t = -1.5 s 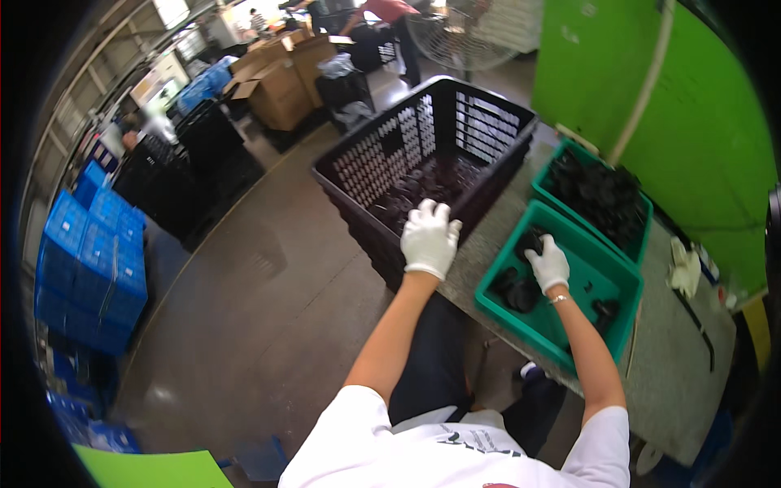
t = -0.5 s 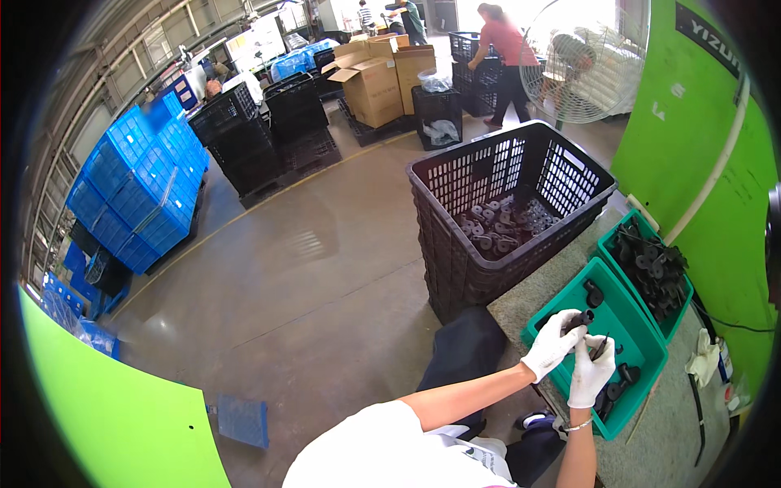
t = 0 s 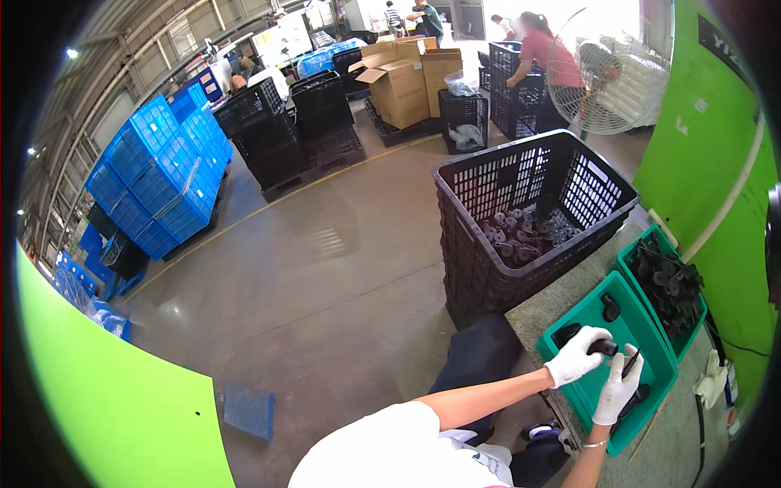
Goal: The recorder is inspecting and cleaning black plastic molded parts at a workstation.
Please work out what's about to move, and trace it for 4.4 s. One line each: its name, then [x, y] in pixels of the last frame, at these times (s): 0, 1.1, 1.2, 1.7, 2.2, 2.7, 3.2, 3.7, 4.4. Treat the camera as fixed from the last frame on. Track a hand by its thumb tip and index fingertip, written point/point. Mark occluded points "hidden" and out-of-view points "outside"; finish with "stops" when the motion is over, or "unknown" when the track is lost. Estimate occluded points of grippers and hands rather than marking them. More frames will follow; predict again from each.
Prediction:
black trimming knife: [630, 364] [628, 368] [628, 367] [629, 368] [630, 367] [631, 367] [614, 370] [604, 381] [605, 379]
black molded plastic part: [603, 348] [604, 362] [604, 363] [605, 363] [605, 363] [605, 360] [592, 351] [596, 362] [591, 362]
left hand: [597, 359]/[608, 337] [596, 372]/[609, 357] [596, 371]/[609, 355] [597, 371]/[609, 355] [596, 371]/[610, 355] [611, 376]/[613, 355] [597, 360]/[600, 344] [600, 376]/[607, 355] [595, 377]/[601, 362]
right hand: [619, 354]/[623, 349] [619, 361]/[612, 359] [619, 360]/[613, 359] [623, 360]/[614, 359] [624, 360]/[615, 357] [626, 360]/[617, 358] [609, 375]/[611, 370] [600, 386]/[606, 385] [602, 383]/[602, 390]

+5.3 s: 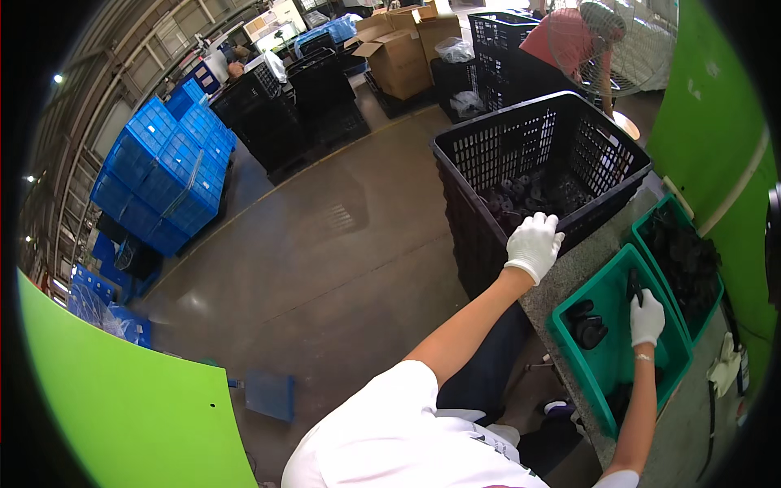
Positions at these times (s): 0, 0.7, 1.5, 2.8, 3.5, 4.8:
black trimming knife: hidden [641, 362] [636, 370] [620, 367] [615, 370] [645, 369]
black molded plastic part: [635, 287] [633, 343] [627, 347] [616, 350] [612, 351] [621, 363]
left hand: [560, 236]/[552, 224] [431, 149]/[384, 138] [629, 354]/[633, 337] [610, 362]/[623, 343] [609, 361]/[615, 347] [606, 371]/[622, 350]
right hand: [635, 298]/[640, 299] [637, 357]/[637, 350] [632, 360]/[633, 353] [617, 372]/[619, 378] [613, 372]/[611, 381] [630, 361]/[630, 354]

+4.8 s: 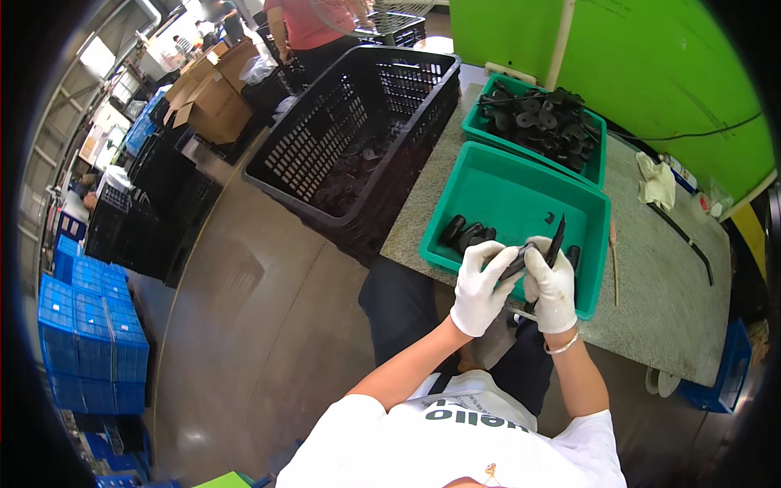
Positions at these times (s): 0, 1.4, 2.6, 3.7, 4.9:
black trimming knife: [554, 248] [517, 274] [493, 227] [519, 242] [517, 265]
black molded plastic part: [515, 262] [492, 265] [345, 182] hidden hidden
black molded plastic part: [477, 239] [477, 239] [477, 239] [494, 241] [491, 259]
left hand: [516, 273]/[512, 247] [505, 270]/[502, 251] [355, 180]/[338, 163] [459, 258]/[458, 240] [506, 267]/[499, 248]
right hand: [529, 251]/[529, 244] [514, 280]/[525, 283] [491, 240]/[496, 225] [503, 258]/[506, 252] [515, 273]/[524, 276]

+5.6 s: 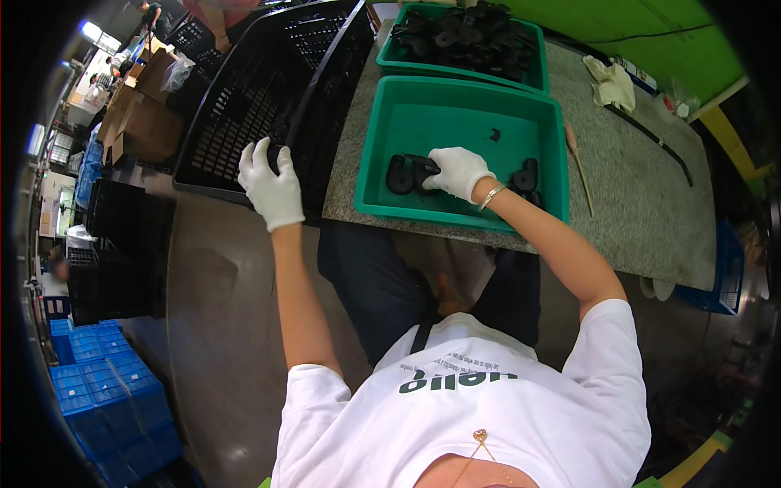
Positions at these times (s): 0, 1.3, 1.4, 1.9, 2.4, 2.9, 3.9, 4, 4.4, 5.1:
black trimming knife: hidden [455, 185] [457, 186] [454, 189] [453, 189] [437, 155] [449, 144] [453, 168] [453, 172] [454, 189]
black molded plastic part: [426, 174] [426, 182] [427, 183] [424, 185] [424, 185] [278, 156] hidden hidden hidden hidden
black molded plastic part: [399, 174] [399, 174] [399, 174] [399, 174] [399, 174] [399, 174] [404, 155] [407, 165] [426, 179] [427, 188]
left hand: [282, 152]/[266, 140] [443, 186]/[438, 166] [443, 183]/[438, 170] [442, 186]/[434, 173] [439, 184]/[432, 171] [292, 150]/[263, 143] [376, 183]/[370, 165] [405, 181]/[391, 159] [429, 182]/[423, 162] [444, 190]/[436, 171]
right hand: [429, 186]/[438, 171] [458, 192]/[472, 195] [457, 194]/[471, 197] [453, 196]/[471, 201] [451, 197]/[470, 202] [433, 165]/[442, 157] [421, 174]/[435, 166] [424, 187]/[441, 178] [459, 181]/[466, 182] [456, 197]/[471, 200]

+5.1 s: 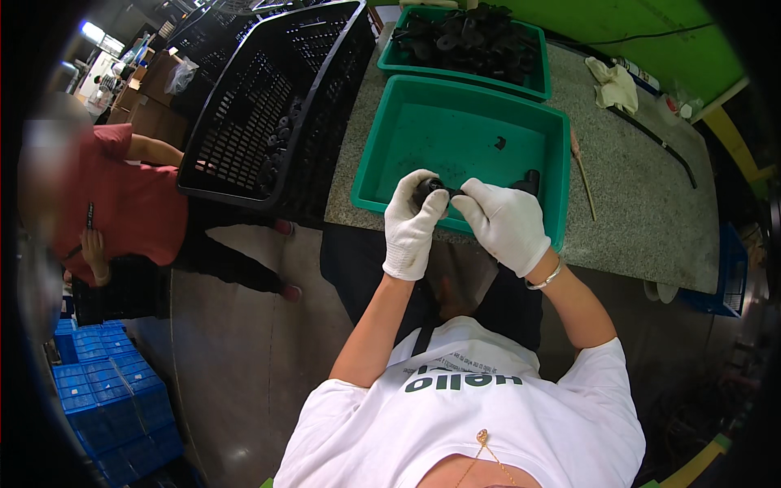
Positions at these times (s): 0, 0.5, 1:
black molded plastic part: [427, 193] [427, 191] [244, 155]
left hand: [445, 194]/[437, 175] [445, 191]/[433, 177] [257, 147]/[243, 141]
right hand: [457, 200]/[472, 203] [460, 196]/[475, 202] [515, 194]/[513, 178]

